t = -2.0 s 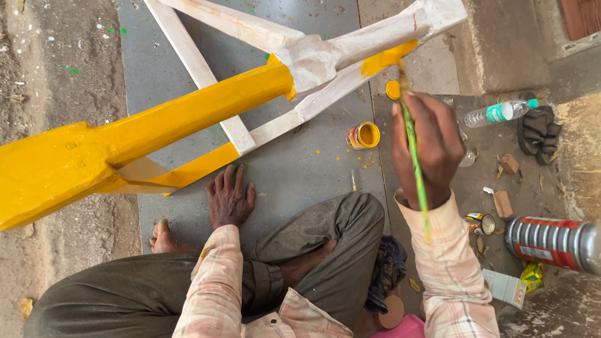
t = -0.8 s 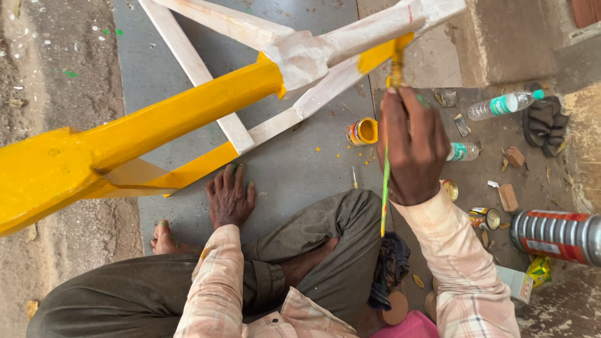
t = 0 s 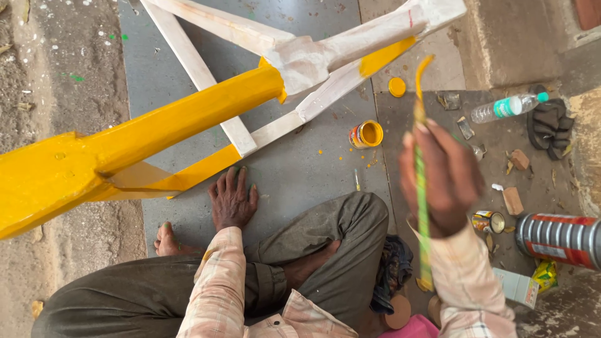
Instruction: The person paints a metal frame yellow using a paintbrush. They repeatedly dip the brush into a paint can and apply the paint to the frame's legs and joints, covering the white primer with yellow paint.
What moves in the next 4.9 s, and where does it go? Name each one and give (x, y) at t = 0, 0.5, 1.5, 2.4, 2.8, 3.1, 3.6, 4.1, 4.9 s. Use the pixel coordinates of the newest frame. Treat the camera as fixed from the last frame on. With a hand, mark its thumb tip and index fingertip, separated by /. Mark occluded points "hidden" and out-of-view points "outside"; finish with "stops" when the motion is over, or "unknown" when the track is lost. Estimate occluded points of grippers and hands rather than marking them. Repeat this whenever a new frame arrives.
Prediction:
green-handled paintbrush: (421, 174) (431, 172) (409, 162) (410, 183) (415, 132) (374, 151) (404, 134) (369, 140) (390, 148)
right hand: (412, 136)/(423, 124) (410, 148)/(414, 143) (391, 150)/(392, 147) (386, 167)/(396, 157) (376, 98)/(385, 88) (364, 113)/(364, 100) (384, 96)/(388, 82) (336, 117)/(339, 105) (367, 115)/(369, 103)

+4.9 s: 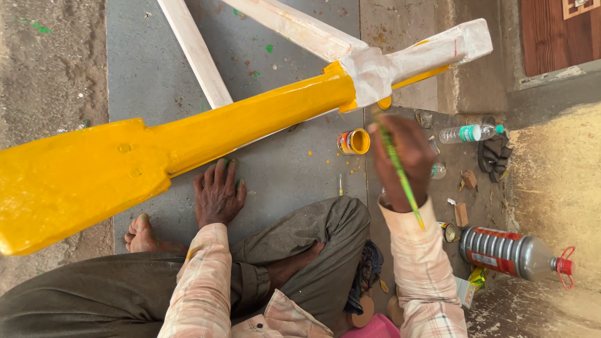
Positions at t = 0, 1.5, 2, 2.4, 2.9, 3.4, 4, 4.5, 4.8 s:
green-handled paintbrush: (395, 161) (402, 160) (390, 165) (373, 167) (378, 162) (369, 165) (372, 175) (361, 159) (349, 176)
right hand: (376, 127)/(382, 116) (398, 123)/(404, 112) (393, 129)/(400, 116) (375, 125)/(381, 111) (360, 129)/(367, 118) (372, 134)/(378, 120) (371, 138)/(378, 127) (347, 133)/(351, 123) (345, 149)/(352, 136)

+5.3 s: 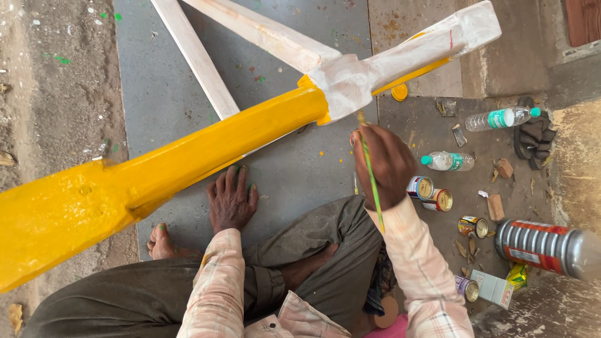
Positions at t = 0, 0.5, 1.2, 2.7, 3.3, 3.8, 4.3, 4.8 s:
green-handled paintbrush: (369, 167) (419, 189) (392, 169) (382, 187) (358, 162) (372, 151) (348, 159) (380, 164)
left hand: (253, 188)/(242, 168) (245, 191)/(236, 171) (239, 194)/(230, 173) (252, 190)/(240, 170) (262, 187)/(252, 168) (260, 183)/(251, 162) (259, 181)/(249, 159) (260, 180)/(251, 157)
right hand: (358, 137)/(363, 126) (400, 168)/(405, 165) (374, 153)/(376, 152) (361, 169)/(370, 159) (352, 142)/(354, 127) (356, 127)/(362, 109) (327, 126)/(331, 110) (373, 130)/(377, 114)

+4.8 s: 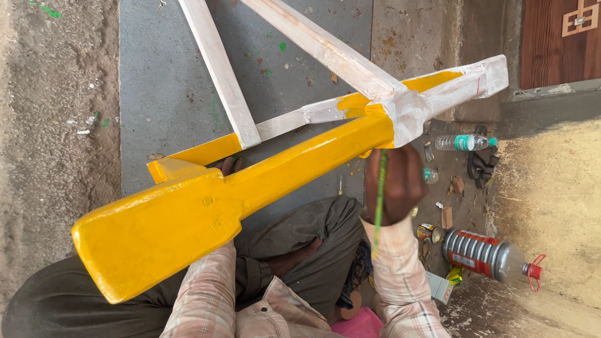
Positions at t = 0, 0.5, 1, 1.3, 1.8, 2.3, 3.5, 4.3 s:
green-handled paintbrush: (382, 177) (351, 165) (333, 164) (345, 169) (330, 174) (360, 174) (362, 187) (347, 178)
left hand: (248, 172)/(241, 148) (247, 175)/(241, 150) (246, 178)/(241, 152) (244, 185)/(239, 159) (238, 184)/(237, 161) (239, 180)/(238, 162) (246, 180)/(240, 159) (247, 183)/(239, 159)
right hand: (380, 144)/(388, 130) (333, 134)/(336, 118) (327, 143)/(332, 130) (335, 145)/(340, 133) (324, 154)/(332, 139) (357, 152)/(363, 144) (360, 158)/(365, 153) (346, 160)/(353, 143)

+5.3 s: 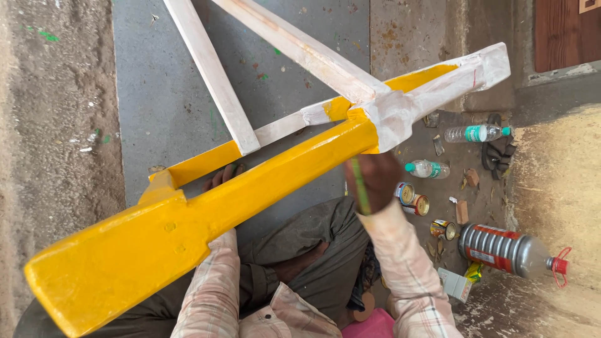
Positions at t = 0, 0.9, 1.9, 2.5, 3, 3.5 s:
green-handled paintbrush: (356, 171) (341, 170) (320, 151) (314, 156) (397, 185) (389, 174)
left hand: (243, 177)/(234, 160) (244, 182)/(239, 165) (245, 188)/(240, 167) (245, 188)/(239, 167) (242, 188)/(236, 172) (242, 191)/(230, 177)
right hand: (349, 146)/(353, 135) (331, 152)/(335, 139) (308, 138)/(315, 133) (306, 146)/(312, 137) (384, 165)/(390, 163) (374, 155)/(375, 154)

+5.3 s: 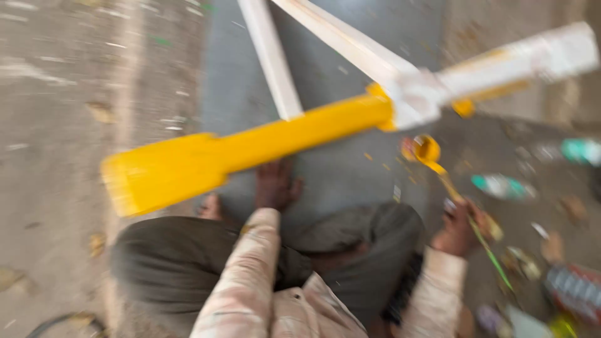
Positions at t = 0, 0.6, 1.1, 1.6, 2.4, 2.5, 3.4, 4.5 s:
green-handled paintbrush: (472, 223) (380, 172) (374, 164) (375, 164) (380, 148) (378, 152) (365, 140) (363, 143)
right hand: (461, 205)/(466, 206) (366, 151)/(374, 144) (366, 149)/(370, 139) (361, 149)/(369, 139) (369, 134)/(372, 129) (367, 142)/(371, 135) (358, 136)/(363, 129) (354, 138)/(359, 131)

